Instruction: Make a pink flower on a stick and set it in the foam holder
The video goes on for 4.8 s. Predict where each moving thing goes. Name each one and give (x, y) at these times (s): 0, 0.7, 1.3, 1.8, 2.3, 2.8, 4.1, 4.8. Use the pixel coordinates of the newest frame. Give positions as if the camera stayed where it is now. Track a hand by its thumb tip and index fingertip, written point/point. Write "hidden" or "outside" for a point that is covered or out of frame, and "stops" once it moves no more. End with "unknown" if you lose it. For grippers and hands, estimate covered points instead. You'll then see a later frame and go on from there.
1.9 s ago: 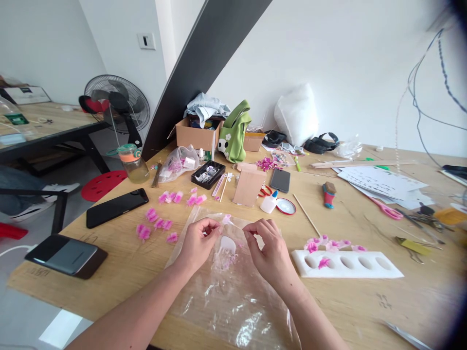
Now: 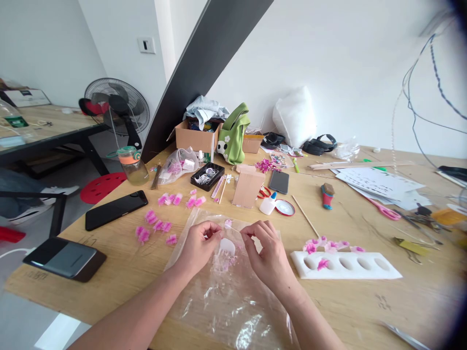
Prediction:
pale pink flower on a thin stem: (228, 224) (225, 221) (225, 221) (226, 222) (228, 224) (228, 224) (216, 211) (220, 214)
small wooden glue applicator stick: (236, 230) (235, 229) (235, 228) (240, 225) (239, 226) (239, 226) (234, 257) (235, 259)
left hand: (224, 232)/(223, 236) (222, 229)/(221, 234) (221, 228)/(220, 233) (222, 230)/(221, 234) (224, 232)/(223, 237) (224, 232)/(223, 236) (211, 218)/(210, 222) (214, 221)/(212, 220)
right hand: (248, 234)/(243, 241) (248, 235)/(244, 241) (249, 234)/(245, 240) (255, 233)/(251, 237) (253, 232)/(248, 237) (253, 232)/(249, 237) (251, 254)/(241, 258) (253, 256)/(243, 262)

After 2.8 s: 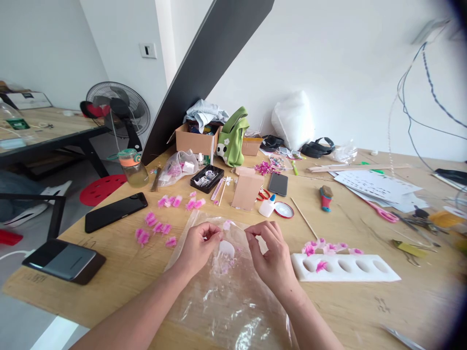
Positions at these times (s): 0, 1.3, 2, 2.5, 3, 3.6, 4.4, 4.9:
pale pink flower on a thin stem: (227, 226) (216, 213) (220, 216) (222, 219) (224, 219) (231, 225) stops
small wooden glue applicator stick: (239, 227) (233, 259) (235, 261) (235, 265) (236, 269) hidden hidden hidden
left hand: (223, 233)/(222, 238) (211, 220)/(210, 224) (213, 223)/(212, 222) (215, 226)/(212, 217) (217, 228)/(213, 219) (222, 235)/(216, 235) (232, 233)/(219, 218) (233, 233)/(215, 214)
right hand: (252, 234)/(248, 239) (250, 256)/(240, 260) (252, 258)/(242, 264) (251, 264)/(242, 270) (242, 256)/(236, 261) (226, 243)/(225, 242) (225, 241)/(223, 251) (227, 242)/(226, 251)

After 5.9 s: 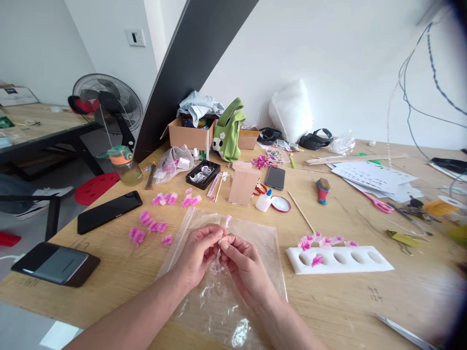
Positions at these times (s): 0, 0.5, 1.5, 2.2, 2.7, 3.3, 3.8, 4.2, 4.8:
left hand: (224, 229)/(225, 236) (224, 233)/(222, 237) (225, 234)/(220, 234) (225, 235)/(222, 238) (226, 236)/(221, 239) (223, 231)/(218, 234) stops
right hand: (223, 242)/(221, 250) (224, 243)/(223, 251) (224, 244)/(220, 246) (220, 241)/(219, 245) (220, 242)/(217, 248) (222, 238)/(222, 245) (226, 239)/(228, 248) (235, 234)/(235, 236) (237, 242)/(241, 242)

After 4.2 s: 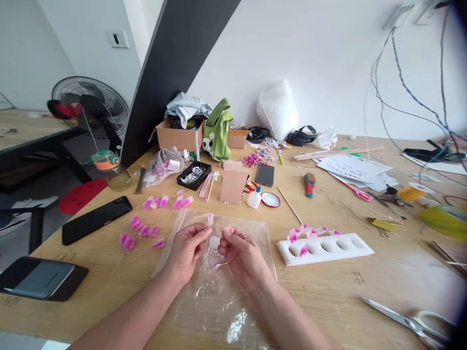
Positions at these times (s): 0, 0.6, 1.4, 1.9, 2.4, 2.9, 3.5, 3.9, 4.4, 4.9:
pale pink flower on a thin stem: (211, 219) (211, 219) (215, 222) (217, 222) (222, 225) (222, 225) (224, 223) (249, 214) (424, 222) (375, 225)
left hand: (213, 229)/(210, 231) (214, 230)/(210, 233) (219, 232)/(215, 235) (222, 236)/(216, 233) (224, 237)/(214, 235) (227, 240)/(217, 234) (228, 243)/(218, 231) (230, 245)/(221, 227) (227, 243)/(218, 227) (227, 244)/(217, 227)
right hand: (225, 232)/(226, 234) (228, 240)/(232, 239) (220, 232)/(222, 240) (220, 233)/(219, 240) (219, 233)/(219, 242) (220, 234)/(222, 241) (221, 234)/(224, 240) (245, 224)/(244, 230) (406, 224)/(396, 230) unknown

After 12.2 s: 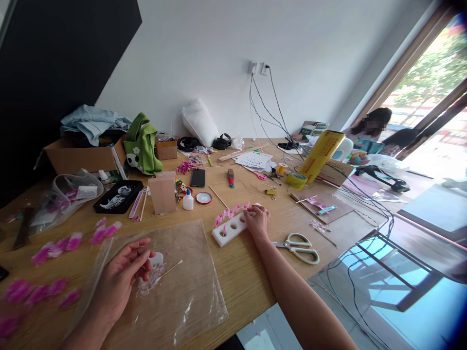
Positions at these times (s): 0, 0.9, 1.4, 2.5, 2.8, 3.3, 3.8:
right hand: (246, 210)/(245, 211) (246, 210)/(245, 212) (245, 210)/(245, 213) (256, 212)/(255, 208) (261, 208)/(261, 206) (266, 206)/(265, 205) (270, 201)/(269, 205)

